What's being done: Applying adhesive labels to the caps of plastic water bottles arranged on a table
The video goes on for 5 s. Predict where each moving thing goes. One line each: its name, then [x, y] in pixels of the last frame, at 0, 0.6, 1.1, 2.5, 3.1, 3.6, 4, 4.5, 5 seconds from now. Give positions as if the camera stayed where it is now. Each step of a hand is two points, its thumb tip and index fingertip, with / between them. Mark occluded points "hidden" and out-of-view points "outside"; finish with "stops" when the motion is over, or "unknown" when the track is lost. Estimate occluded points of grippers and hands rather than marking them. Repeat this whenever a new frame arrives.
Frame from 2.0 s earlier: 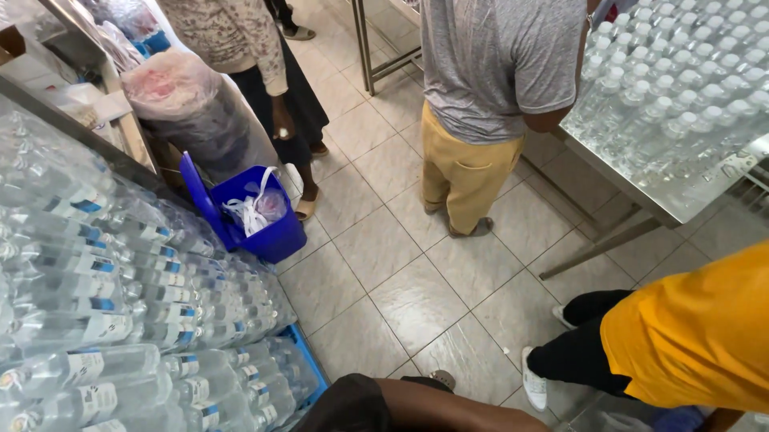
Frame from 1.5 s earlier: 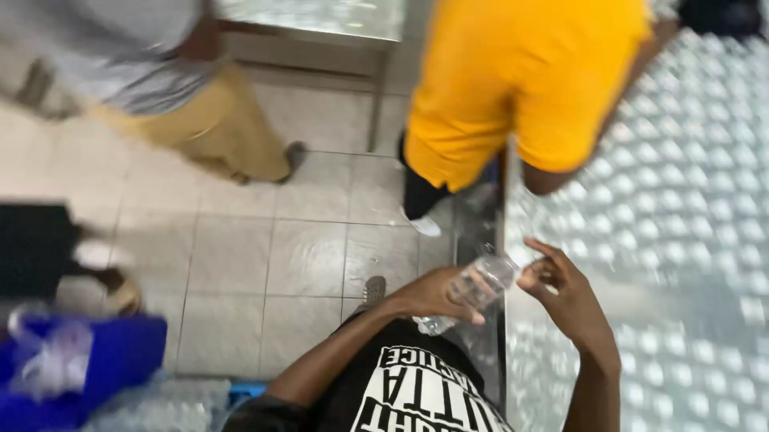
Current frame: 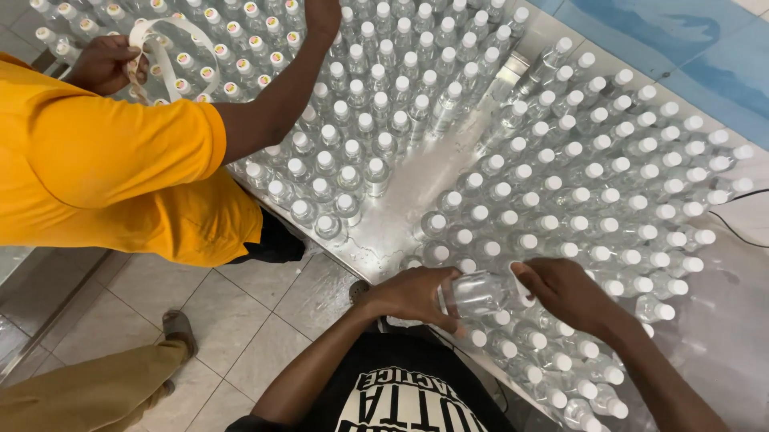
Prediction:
clear water bottle with white cap: [471, 296] [393, 344] [454, 246] [432, 123] stops
clear water bottle with white cap: hidden hidden hidden hidden [462, 185] [458, 178] [443, 215] [447, 224] [458, 246]
left hand: [455, 326]/[461, 286] [377, 360]/[412, 359] [450, 235]/[459, 220] [392, 254]/[389, 224] [384, 254]/[384, 224] [454, 217]/[447, 152] [456, 222]/[449, 207] [461, 232]/[458, 208] [455, 272]/[464, 231]
right hand: [512, 270]/[527, 296] [461, 342]/[473, 332] [512, 230]/[525, 260] [430, 112]/[446, 110] [460, 181]/[470, 170] [480, 175]/[487, 156] [535, 176]/[523, 164] [500, 180]/[486, 164] [502, 203]/[509, 213]

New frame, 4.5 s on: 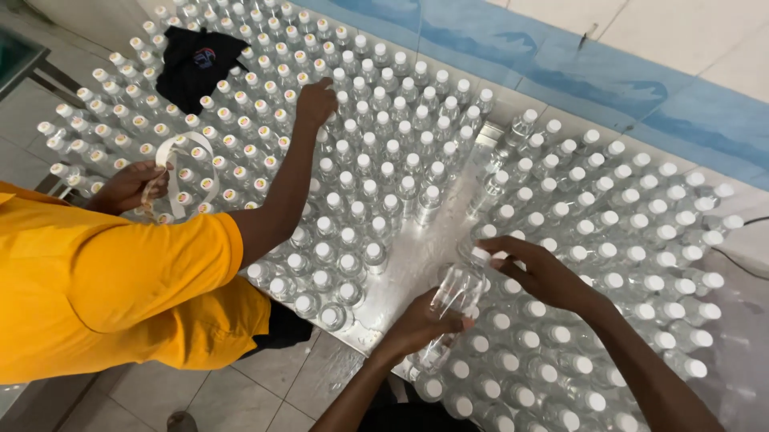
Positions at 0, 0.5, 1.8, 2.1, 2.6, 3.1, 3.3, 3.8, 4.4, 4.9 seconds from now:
clear water bottle with white cap: [452, 306] [463, 331] [448, 362] [456, 370] [456, 364] [446, 284] [433, 243] [401, 224] stops
clear water bottle with white cap: hidden hidden hidden hidden hidden hidden hidden hidden [436, 275] [462, 269]
left hand: [467, 316]/[460, 285] [467, 367]/[469, 312] [448, 383]/[468, 361] [444, 393]/[466, 385] [462, 393]/[475, 363] [442, 293]/[443, 258] [439, 287]/[404, 233] [391, 345]/[368, 305] [410, 330]/[396, 291] [463, 311]/[452, 264]
right hand: [496, 258]/[480, 243] [503, 283]/[512, 287] [514, 334]/[491, 305] [514, 355]/[507, 323] [509, 309]/[538, 339] [487, 248]/[487, 272] [440, 229]/[449, 219] [401, 214]/[416, 202] [435, 268]/[451, 259] [499, 239]/[492, 230]

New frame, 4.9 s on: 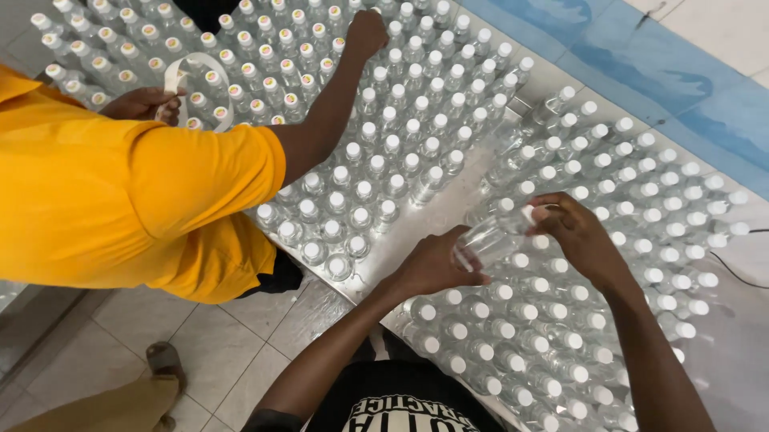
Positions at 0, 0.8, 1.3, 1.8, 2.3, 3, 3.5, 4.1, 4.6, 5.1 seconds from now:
clear water bottle with white cap: [487, 242] [469, 277] [464, 353] [486, 299] [439, 221] [413, 207] stops
clear water bottle with white cap: hidden hidden hidden hidden hidden [438, 271] [438, 269] [471, 260] [490, 289] [507, 311]
left hand: [485, 283]/[476, 237] [477, 316]/[467, 271] [437, 364]/[475, 380] [463, 312]/[469, 295] [432, 270]/[407, 219] [393, 300]/[374, 270] [436, 314]/[422, 253] [482, 294]/[471, 267] [493, 323]/[496, 288] [474, 337]/[503, 292]
right hand: [534, 218]/[526, 208] [518, 249]/[511, 240] [538, 374]/[539, 327] [529, 274]/[523, 276] [446, 219]/[451, 200] [428, 241]/[444, 221] [443, 277]/[452, 259] [528, 253]/[534, 227] [541, 266]/[532, 254] [563, 290]/[538, 290]

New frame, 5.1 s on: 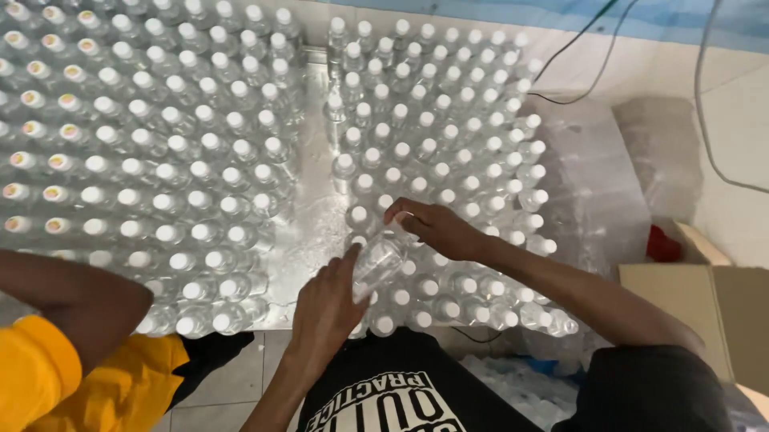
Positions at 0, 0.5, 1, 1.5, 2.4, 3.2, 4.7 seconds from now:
clear water bottle with white cap: [377, 260] [401, 304] [403, 326] [416, 310] [262, 254] [261, 247] [261, 247]
clear water bottle with white cap: hidden hidden hidden hidden [315, 319] [312, 310] [365, 278]
left hand: [365, 302]/[361, 249] [411, 359]/[390, 290] [424, 384]/[416, 312] [435, 350]/[414, 299] [305, 352]/[274, 326] [314, 332]/[295, 290] [375, 304]/[370, 258]
right hand: [396, 218]/[387, 227] [464, 299]/[449, 270] [439, 274]/[457, 283] [439, 249]/[464, 266] [254, 255]/[259, 236] [318, 312]/[314, 300] [381, 220]/[390, 222]

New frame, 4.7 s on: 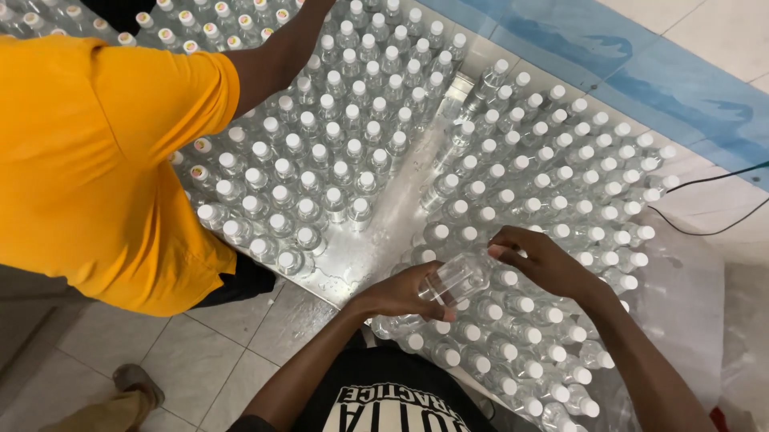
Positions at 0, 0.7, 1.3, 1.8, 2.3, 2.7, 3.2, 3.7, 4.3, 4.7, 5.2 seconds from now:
clear water bottle with white cap: [445, 288] [448, 344] [446, 303] [376, 253] [328, 231] stops
clear water bottle with white cap: hidden hidden hidden hidden hidden [386, 277] [373, 276] [416, 245] [431, 266] [420, 279] [439, 286]
left hand: [448, 314]/[456, 274] [426, 363]/[472, 349] [438, 340]/[443, 283] [378, 283]/[346, 237] [354, 313]/[344, 283] [345, 259]/[333, 242] [377, 293]/[359, 244] [419, 280]/[412, 241] [430, 297]/[434, 251] [416, 308]/[432, 263] [425, 314]/[439, 262]
right hand: [490, 246]/[490, 253] [527, 336]/[514, 308] [490, 249]/[480, 273] [371, 239]/[377, 229] [323, 231]/[326, 209] [397, 288]/[404, 266] [380, 283]/[389, 267] [467, 217]/[455, 199] [470, 239]/[474, 246] [476, 270]/[467, 245] [481, 248]/[478, 272]

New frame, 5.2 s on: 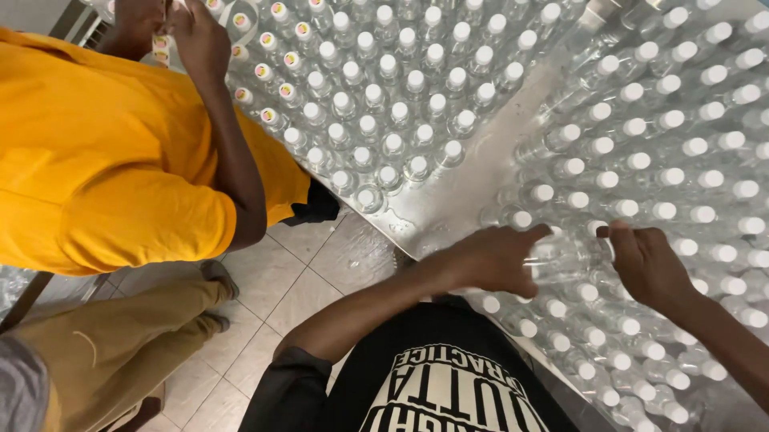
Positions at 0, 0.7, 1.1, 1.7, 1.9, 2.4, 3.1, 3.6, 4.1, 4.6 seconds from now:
clear water bottle with white cap: [547, 258] [419, 215] [434, 198] [443, 187] [443, 187] [443, 187] [443, 187] [437, 193] [412, 201] [421, 204]
clear water bottle with white cap: hidden hidden hidden [457, 276] [457, 276] [466, 276] [516, 217] [398, 238] [389, 234] [468, 237]
left hand: [527, 287]/[552, 231] [429, 235]/[407, 214] [431, 210]/[426, 198] [432, 228]/[428, 210] [427, 250]/[429, 230] [471, 310]/[472, 245] [530, 247]/[515, 217] [427, 270]/[397, 215] [422, 268]/[398, 228] [484, 258]/[473, 234]
right hand: [612, 224]/[593, 249] [430, 210]/[435, 196] [435, 193]/[440, 179] [484, 233]/[493, 216] [451, 295]/[459, 270] [477, 287]/[481, 259] [584, 180]/[572, 169] [439, 198]/[438, 180] [413, 208]/[413, 185] [557, 214]/[547, 199]

